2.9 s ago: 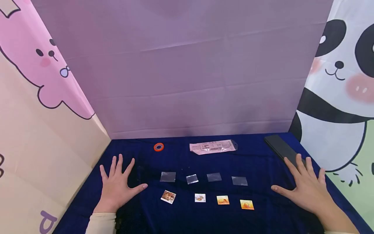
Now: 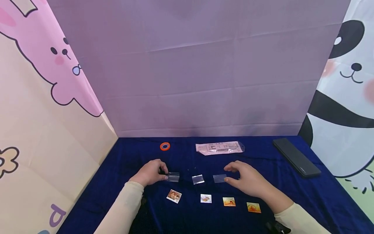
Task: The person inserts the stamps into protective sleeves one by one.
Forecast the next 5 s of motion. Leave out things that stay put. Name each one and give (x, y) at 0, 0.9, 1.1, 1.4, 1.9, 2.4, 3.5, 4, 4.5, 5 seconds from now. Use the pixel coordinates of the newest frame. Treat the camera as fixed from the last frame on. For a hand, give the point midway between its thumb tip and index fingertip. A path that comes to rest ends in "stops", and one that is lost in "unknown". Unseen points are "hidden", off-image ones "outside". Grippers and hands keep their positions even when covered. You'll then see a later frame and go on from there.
clear plastic stamp sleeve: (172, 177) (158, 176) (154, 177) (149, 177) (142, 174) (136, 170) (136, 170) (136, 170) (136, 171) (141, 170)
brown picture stamp: (174, 196) (174, 196) (174, 196) (174, 196) (174, 196) (174, 196) (174, 194) (181, 188) (200, 181) (219, 182)
left hand: (175, 174) (160, 174) (157, 173) (153, 173) (146, 171) (140, 169) (139, 168) (139, 168) (139, 168) (145, 168)
right hand: (230, 172) (208, 177) (203, 177) (197, 179) (189, 183) (182, 188) (182, 192) (189, 188) (207, 181) (226, 182)

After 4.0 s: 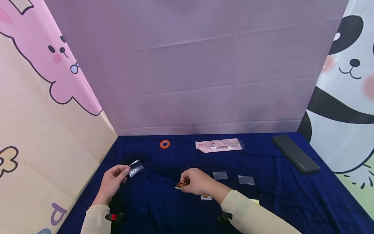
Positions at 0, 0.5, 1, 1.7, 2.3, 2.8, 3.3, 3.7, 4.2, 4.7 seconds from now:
clear plastic stamp sleeve: (136, 168) (136, 169) (141, 168) (160, 168) (187, 177) (202, 182) (206, 185) (204, 185) (205, 187) (206, 188)
brown picture stamp: (181, 186) (200, 178) (219, 180) (225, 182) (225, 184) (227, 183) (226, 183) (225, 183) stops
left hand: (139, 166) (140, 166) (145, 167) (163, 166) (190, 175) (203, 179) (207, 182) (206, 184) stops
right hand: (189, 186) (207, 179) (225, 179) (233, 181) (233, 183) (235, 181) (234, 183) stops

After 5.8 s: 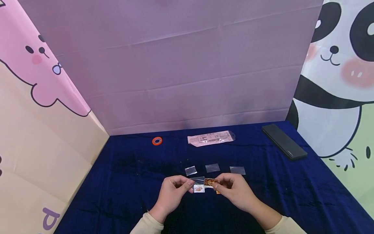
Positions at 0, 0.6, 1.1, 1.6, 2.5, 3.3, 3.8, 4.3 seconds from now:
clear plastic stamp sleeve: (198, 183) (199, 184) (200, 183) (196, 171) (195, 147) (196, 148) (199, 148) (200, 150)
brown picture stamp: (212, 183) (211, 184) (209, 183) (206, 170) (205, 146) (204, 146) (203, 148) (202, 151)
left hand: (200, 180) (202, 181) (202, 178) (198, 166) (195, 145) (195, 145) (196, 145) (198, 146)
right hand: (219, 182) (219, 184) (217, 183) (214, 171) (217, 147) (219, 144) (218, 145) (218, 148)

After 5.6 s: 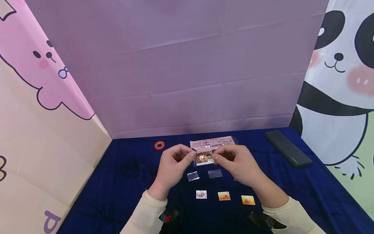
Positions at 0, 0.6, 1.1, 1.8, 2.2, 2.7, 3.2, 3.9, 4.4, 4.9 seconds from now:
clear plastic stamp sleeve: (203, 158) (187, 151) (168, 156) (164, 168) (165, 172) (166, 174) (166, 174) (163, 173) stops
brown picture stamp: (204, 158) (187, 152) (168, 157) (164, 169) (165, 173) stops
white picture stamp: (201, 194) (201, 194) (201, 194) (201, 194) (200, 194) (201, 195) (202, 195) (204, 181) (211, 164) (217, 157)
left hand: (202, 153) (186, 145) (171, 153) (167, 164) (168, 169) (168, 169) (168, 169) (177, 163) (192, 164) (200, 170)
right hand: (220, 156) (216, 160) (210, 175) (209, 191) (209, 193) (210, 192) (211, 190) (214, 177) (220, 161) (225, 154)

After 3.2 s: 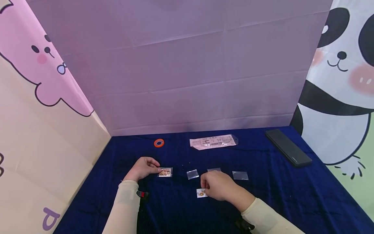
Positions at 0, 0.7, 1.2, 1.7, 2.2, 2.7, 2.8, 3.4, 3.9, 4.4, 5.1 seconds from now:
white picture stamp: (202, 193) (204, 180) (211, 163) (217, 156) (219, 154) (220, 153) (220, 153) (220, 153) (219, 152) (218, 152) (216, 150)
small clear plastic stamp sleeve: (192, 174) (192, 174) (192, 174) (192, 174) (193, 174) (192, 173) (192, 174) (192, 174) (188, 169) (187, 159) (192, 154)
left hand: (168, 167) (177, 161) (192, 162) (199, 168) (202, 171) (201, 172) (201, 173) (200, 172) (197, 166) (195, 153) (198, 151)
right hand: (210, 188) (214, 175) (220, 159) (225, 153) (228, 151) (229, 150) (229, 150) (229, 150) (229, 150) (228, 149) (225, 148)

